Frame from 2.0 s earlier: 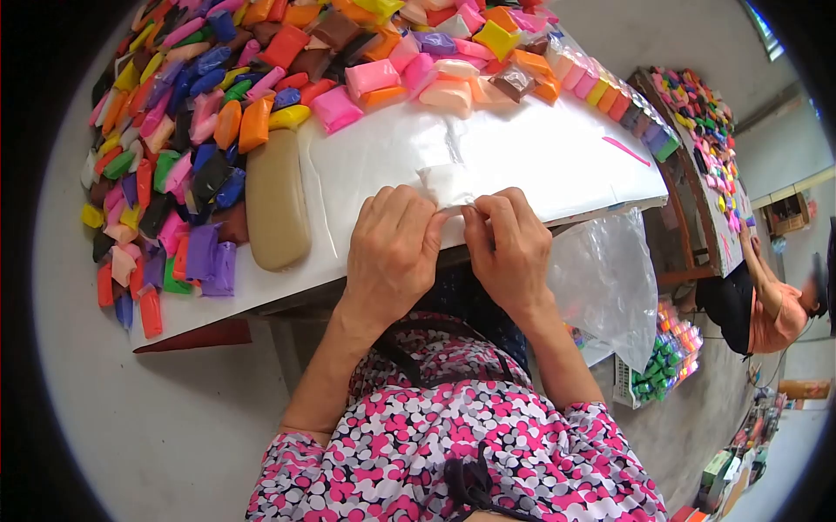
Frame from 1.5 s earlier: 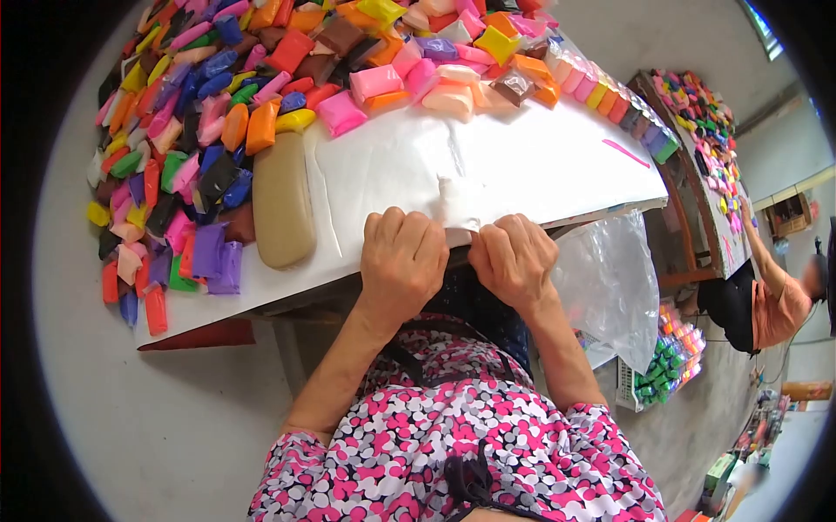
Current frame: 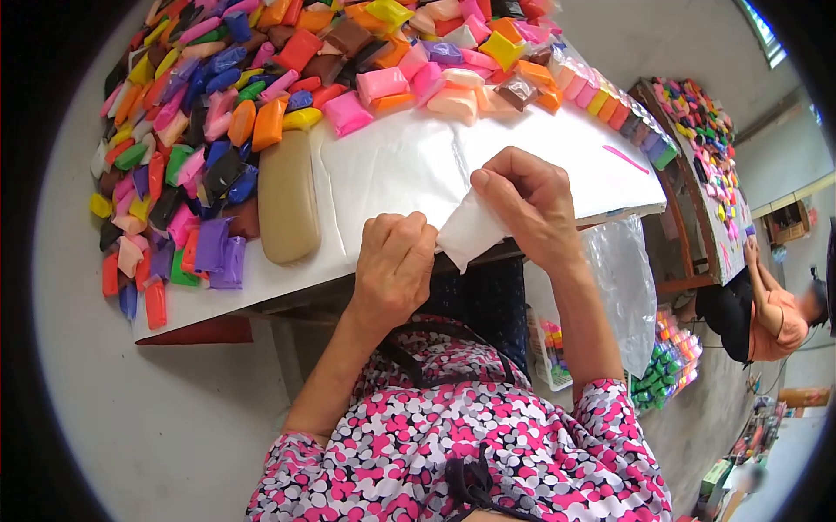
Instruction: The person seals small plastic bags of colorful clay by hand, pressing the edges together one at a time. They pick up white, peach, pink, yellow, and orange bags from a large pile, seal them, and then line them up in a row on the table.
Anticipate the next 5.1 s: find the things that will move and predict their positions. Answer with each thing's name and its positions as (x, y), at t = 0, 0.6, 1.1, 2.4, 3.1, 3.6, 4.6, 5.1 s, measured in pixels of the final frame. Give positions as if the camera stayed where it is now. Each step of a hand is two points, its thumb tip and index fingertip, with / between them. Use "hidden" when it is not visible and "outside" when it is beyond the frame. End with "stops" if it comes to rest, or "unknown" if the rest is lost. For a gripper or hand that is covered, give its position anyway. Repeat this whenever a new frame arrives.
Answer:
white clay bag: (470, 230) (464, 225) (463, 200) (451, 182) (334, 157) (308, 167) (308, 166) (316, 171)
left hand: (429, 240)/(432, 227) (421, 230)/(425, 219) (423, 219)/(425, 216) (425, 213)/(424, 211) (261, 227)/(259, 199) (265, 198)/(263, 181) (285, 180)/(275, 139) (281, 180)/(286, 143)
right hand: (474, 175)/(483, 190) (472, 195)/(480, 195) (490, 166)/(487, 152) (481, 219)/(495, 221) (344, 194)/(344, 137) (339, 195)/(329, 146) (330, 193)/(329, 151) (337, 197)/(332, 158)

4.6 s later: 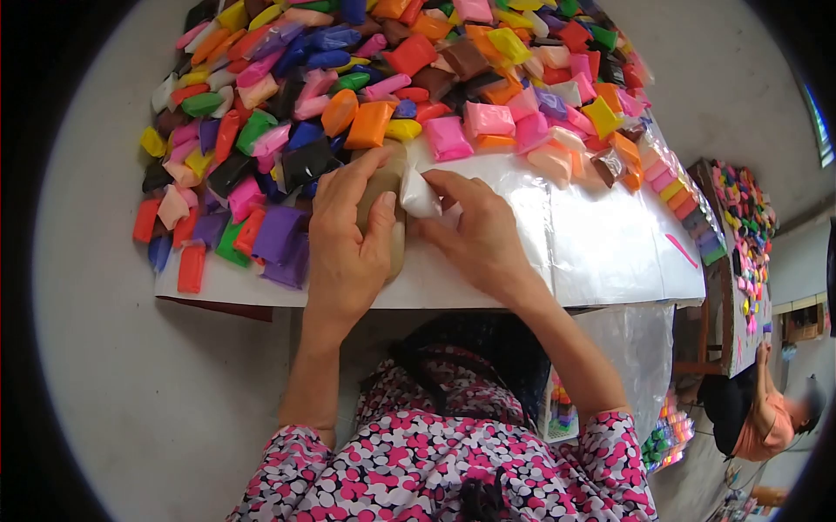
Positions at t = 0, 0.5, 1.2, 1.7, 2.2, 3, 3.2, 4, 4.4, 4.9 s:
white clay bag: (418, 193) (418, 199) (432, 201) (439, 196) (425, 179) (422, 186) stops
left hand: (389, 198)/(389, 151) (382, 197)/(397, 158) (378, 206)/(394, 162) (409, 204)/(428, 169) (406, 193)/(402, 185) (383, 224)/(378, 179) (401, 211)/(405, 161) (385, 210)/(385, 166) (364, 218)/(367, 182) (302, 226)/(312, 197)
right hand: (424, 222)/(432, 177) (427, 226)/(432, 186) (428, 230)/(437, 182) (450, 223)/(444, 181) (424, 217)/(438, 182) (431, 219)/(428, 168) (435, 216)/(428, 178) (426, 220)/(434, 166) (481, 223)/(484, 172) (466, 184)/(463, 169)

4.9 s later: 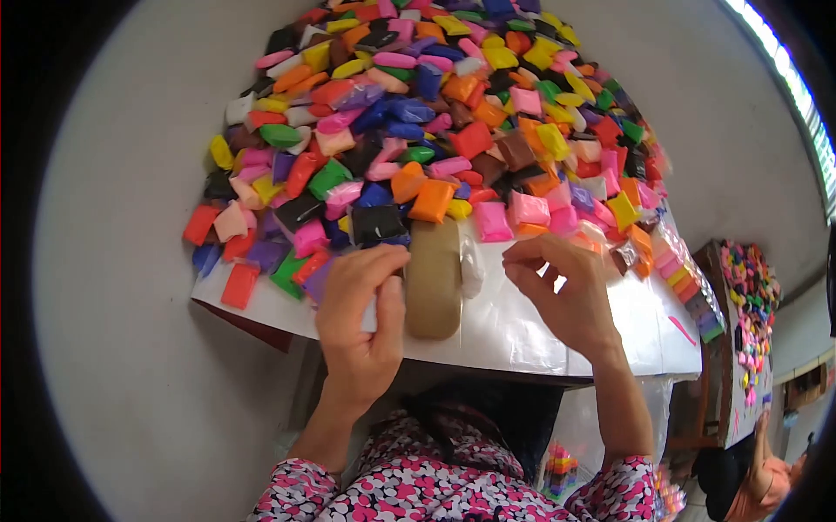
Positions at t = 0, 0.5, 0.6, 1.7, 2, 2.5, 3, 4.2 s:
peach clay bag: (231, 222) (231, 222) (231, 222) (494, 306) (542, 326) (526, 311) (522, 310) (549, 328)
pink clay bag: hidden hidden hidden (523, 307) (564, 313) (550, 303) (562, 291) (513, 193)
left hand: (388, 281)/(401, 260) (351, 266)/(350, 252) (331, 262)/(330, 249) (517, 318)/(521, 302) (534, 333)/(532, 310) (539, 331)/(534, 301) (535, 334)/(535, 315) (547, 338)/(550, 315)
right hand: (515, 269)/(514, 256) (500, 315)/(498, 310) (502, 316)/(500, 312) (500, 344)/(550, 299) (552, 342)/(579, 306) (555, 328)/(558, 287) (567, 290)/(559, 274) (575, 328)/(581, 322)

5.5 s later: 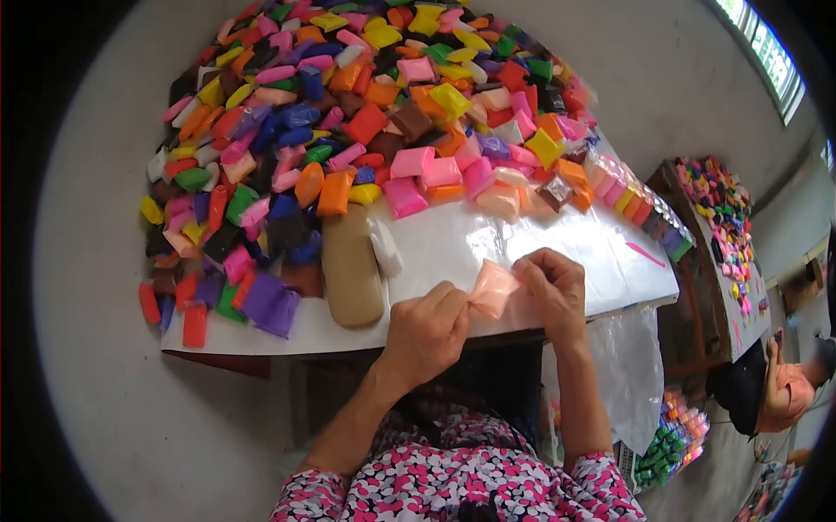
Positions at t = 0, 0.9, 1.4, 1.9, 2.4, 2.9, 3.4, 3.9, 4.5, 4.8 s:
peach clay bag: (492, 288) (482, 275) (484, 288) (490, 292) (502, 288) (498, 300) (486, 296) (446, 252) (401, 235) (404, 240)
left hand: (459, 309)/(458, 311) (472, 304)/(465, 307) (474, 307)/(467, 308) (464, 320)/(464, 313) (477, 320)/(479, 312) (490, 289)/(488, 291) (474, 267)/(467, 284) (363, 229)/(367, 199) (374, 265)/(375, 200) (375, 266)/(374, 202)
right hand: (522, 261)/(519, 274) (498, 302)/(508, 306) (501, 313)/(514, 323) (501, 321)/(514, 334) (494, 308)/(502, 306) (488, 321)/(492, 307) (495, 319)/(502, 294) (451, 233)/(470, 238) (417, 268)/(402, 216) (410, 267)/(406, 233)

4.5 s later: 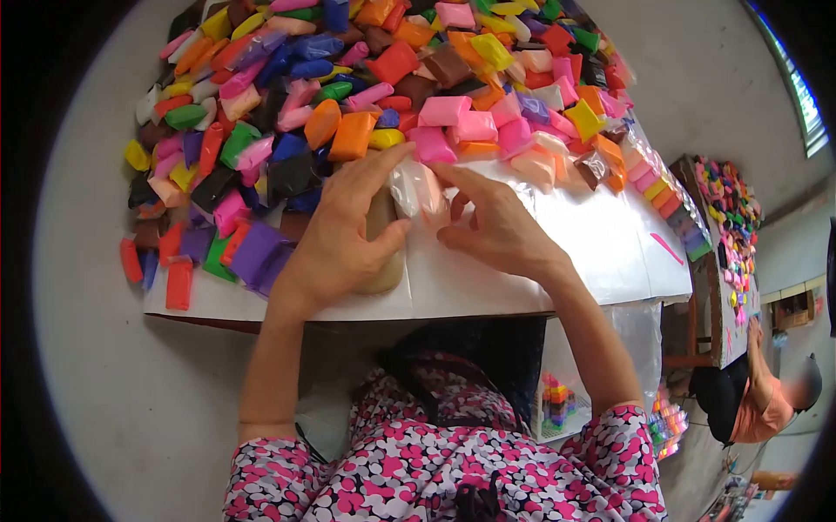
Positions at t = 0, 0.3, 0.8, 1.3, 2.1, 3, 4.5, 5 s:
pink clay bag: (475, 127) (475, 127) (475, 127) (475, 127) (475, 127) (465, 124) (477, 206) (505, 253)
left hand: (396, 223)/(407, 147) (397, 224)/(404, 149) (387, 225)/(378, 147) (397, 287)/(371, 110) unknown
right hand: (444, 232)/(432, 169) (437, 230)/(435, 190) (456, 241)/(451, 181) (480, 234)/(482, 187) (479, 224)/(476, 192) (455, 135)/(455, 88) (487, 225)/(484, 205) (529, 264)/(503, 248)

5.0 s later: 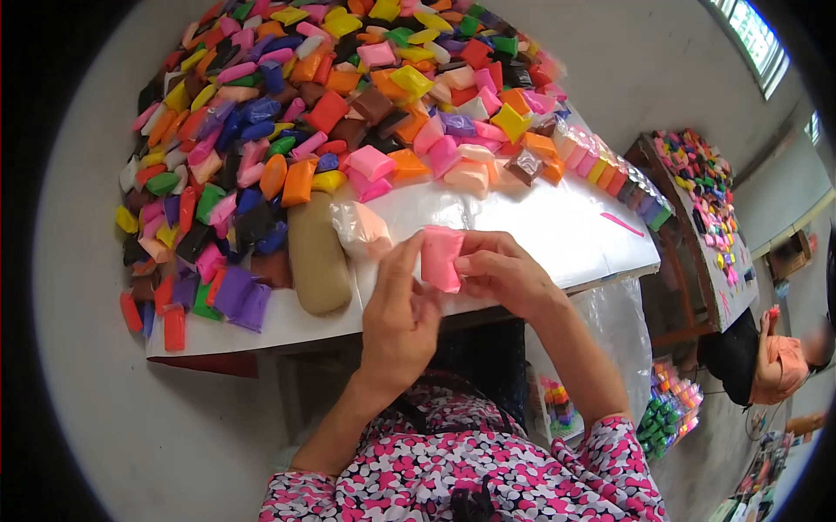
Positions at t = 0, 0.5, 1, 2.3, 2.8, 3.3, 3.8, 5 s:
pink clay bag: (441, 258) (460, 263) (465, 263) (467, 268) (479, 281) (475, 294) (468, 295) (468, 296)
left hand: (429, 289)/(421, 236) (460, 290)/(459, 242) (453, 289)/(460, 258) (451, 302)/(453, 296) (450, 302)/(451, 292) (470, 293)/(468, 268) (475, 297)/(467, 269) (468, 275)/(470, 276)
right hand: (457, 262)/(435, 254) (472, 270)/(450, 267) (475, 296)/(480, 262) (488, 294)/(500, 298) (488, 310)/(496, 311) (482, 324)/(489, 316) (488, 286)/(499, 269) (484, 310)/(481, 289)

